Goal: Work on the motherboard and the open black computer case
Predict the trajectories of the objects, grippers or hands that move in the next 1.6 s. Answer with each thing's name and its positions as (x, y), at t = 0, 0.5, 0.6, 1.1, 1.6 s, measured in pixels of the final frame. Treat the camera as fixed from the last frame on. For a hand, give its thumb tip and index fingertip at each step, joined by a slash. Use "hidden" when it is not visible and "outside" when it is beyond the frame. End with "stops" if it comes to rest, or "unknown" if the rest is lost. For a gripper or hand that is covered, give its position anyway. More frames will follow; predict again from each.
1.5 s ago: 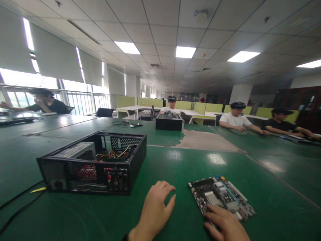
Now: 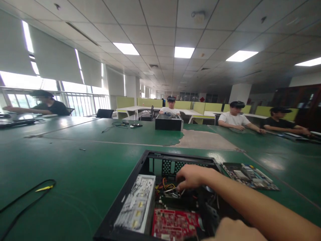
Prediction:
right hand: (180, 191)/(179, 185) (193, 201)/(190, 195) (194, 203)/(190, 195) (195, 203)/(189, 196) unknown

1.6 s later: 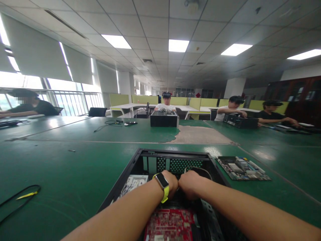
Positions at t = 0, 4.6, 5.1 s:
loose black motherboard: (243, 168) (236, 169) (223, 192)

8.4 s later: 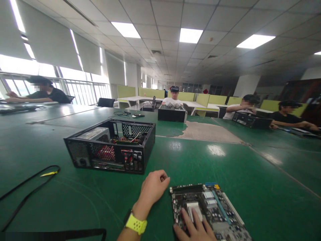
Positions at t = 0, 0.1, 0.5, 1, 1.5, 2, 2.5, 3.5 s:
open black computer case: (112, 145) (112, 145) (112, 145) (113, 143) (125, 158) (156, 179) (182, 197) (182, 197)
loose black motherboard: hidden hidden (250, 173) (255, 171) (262, 173) stops
left hand: (168, 179)/(166, 183) (168, 179)/(166, 183) (168, 179)/(166, 183) (147, 147)/(140, 145) (167, 167)/(162, 170) unknown

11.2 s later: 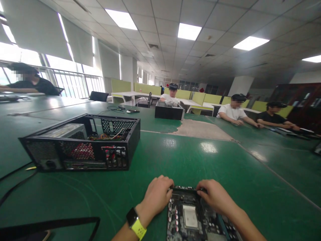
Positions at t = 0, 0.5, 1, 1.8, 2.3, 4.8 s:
loose black motherboard: (200, 216) (200, 220) (200, 220) (200, 221) (200, 221) (254, 169)
left hand: (171, 191)/(174, 190) (167, 195)/(171, 194) (165, 191)/(169, 194) (169, 194)/(171, 195) (168, 194)/(170, 196) (130, 142)/(124, 145)
right hand: (200, 192)/(197, 193) (204, 196)/(200, 199) (202, 192)/(199, 196) (203, 195)/(199, 195) (204, 194)/(200, 195) (240, 170)/(240, 167)

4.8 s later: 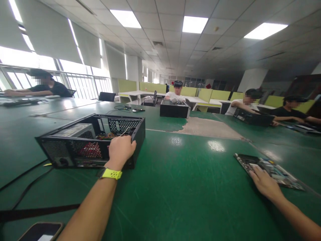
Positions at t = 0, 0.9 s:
open black computer case: (94, 141) (174, 190)
loose black motherboard: (267, 171) (275, 174)
right hand: (251, 172)/(251, 168) (193, 180)/(188, 178)

